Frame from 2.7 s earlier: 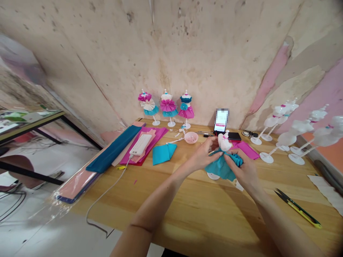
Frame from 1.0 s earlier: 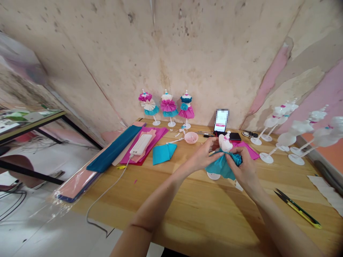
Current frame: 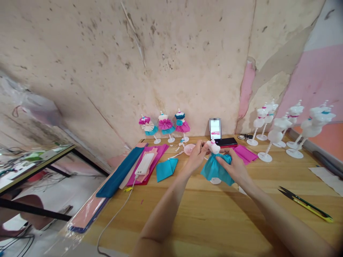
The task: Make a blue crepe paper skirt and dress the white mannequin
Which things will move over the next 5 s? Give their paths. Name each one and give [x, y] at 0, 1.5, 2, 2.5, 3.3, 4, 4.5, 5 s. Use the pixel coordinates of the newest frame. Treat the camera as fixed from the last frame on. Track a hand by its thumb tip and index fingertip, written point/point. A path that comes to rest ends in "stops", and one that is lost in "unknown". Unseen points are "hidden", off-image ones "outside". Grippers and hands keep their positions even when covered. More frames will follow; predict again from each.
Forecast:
right hand: [218, 158]/[220, 153] [216, 157]/[217, 153] [216, 158]/[218, 153] [216, 159]/[217, 153] [219, 157]/[223, 152] [220, 158]/[222, 158] [220, 159]/[225, 157] [218, 159]/[222, 160]

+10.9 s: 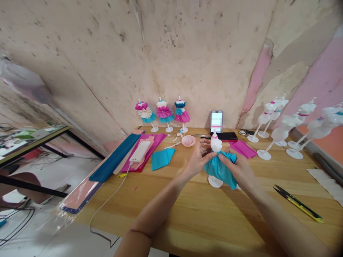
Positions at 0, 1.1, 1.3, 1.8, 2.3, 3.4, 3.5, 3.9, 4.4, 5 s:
white miniature mannequin on stand: [216, 146] [215, 147] [215, 147] [212, 144] [210, 143] [217, 147] stops
left hand: [217, 154]/[210, 145] [218, 156]/[209, 145] [218, 155]/[210, 145] [215, 151]/[208, 142] [214, 151]/[204, 139] [218, 154]/[212, 141] [218, 155]/[213, 141] [217, 155]/[213, 141] [218, 155]/[213, 141] [218, 156]/[215, 144]
right hand: [221, 155]/[222, 159] [220, 156]/[222, 160] [220, 155]/[222, 160] [217, 159]/[222, 164] [213, 169]/[219, 172] [221, 155]/[222, 157] [221, 156]/[222, 157] [221, 156]/[222, 155] [221, 155]/[226, 155] [219, 156]/[221, 156]

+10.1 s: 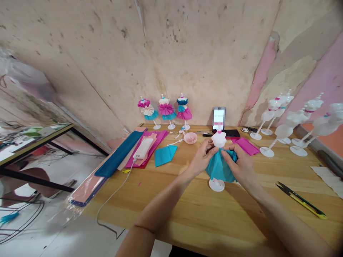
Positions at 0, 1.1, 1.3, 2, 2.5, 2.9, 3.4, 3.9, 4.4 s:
right hand: [224, 152]/[224, 152] [224, 153]/[228, 155] [224, 153]/[228, 154] [224, 152]/[225, 152] [224, 152]/[226, 157] [223, 153]/[228, 158] [223, 154]/[227, 157] stops

